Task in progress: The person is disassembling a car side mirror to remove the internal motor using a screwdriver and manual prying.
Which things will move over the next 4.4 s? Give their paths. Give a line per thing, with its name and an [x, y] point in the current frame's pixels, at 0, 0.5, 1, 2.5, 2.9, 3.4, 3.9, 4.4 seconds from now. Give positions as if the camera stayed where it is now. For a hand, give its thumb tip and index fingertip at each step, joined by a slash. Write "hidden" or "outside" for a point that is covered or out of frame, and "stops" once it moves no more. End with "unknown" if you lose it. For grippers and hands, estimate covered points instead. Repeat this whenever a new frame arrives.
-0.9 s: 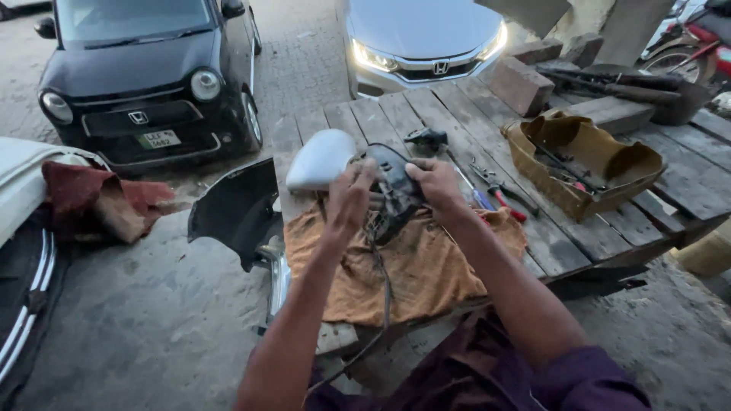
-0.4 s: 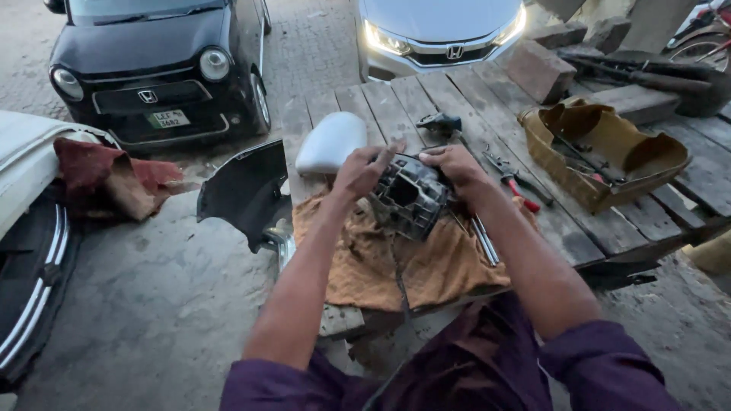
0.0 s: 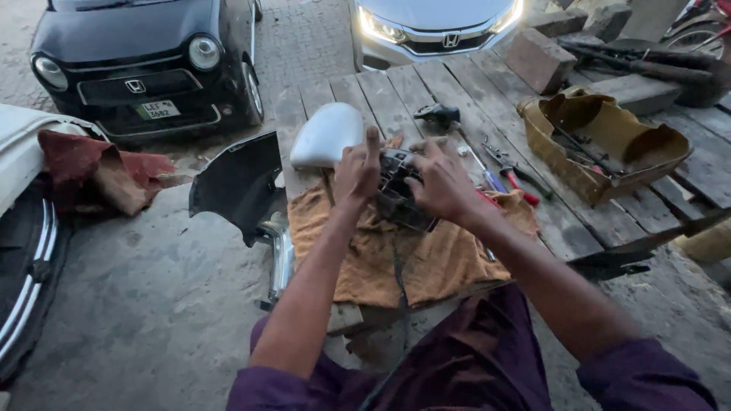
black side mirror assembly with cable: [401, 191] [385, 188] [386, 191] [396, 193] [402, 187] [414, 191] stops
left hand: [374, 125]/[387, 143] [369, 124]/[375, 161] [392, 206]/[381, 154] [393, 150]/[384, 135] [395, 135]/[372, 125] [414, 150]/[393, 121] [413, 152]/[394, 123] [413, 157]/[396, 128]
right hand: [407, 183]/[408, 168] [397, 191]/[399, 182] [393, 194]/[397, 185] [392, 201]/[400, 184] [412, 184]/[419, 165] [418, 196]/[404, 188] [424, 197]/[406, 189] [422, 194]/[399, 187]

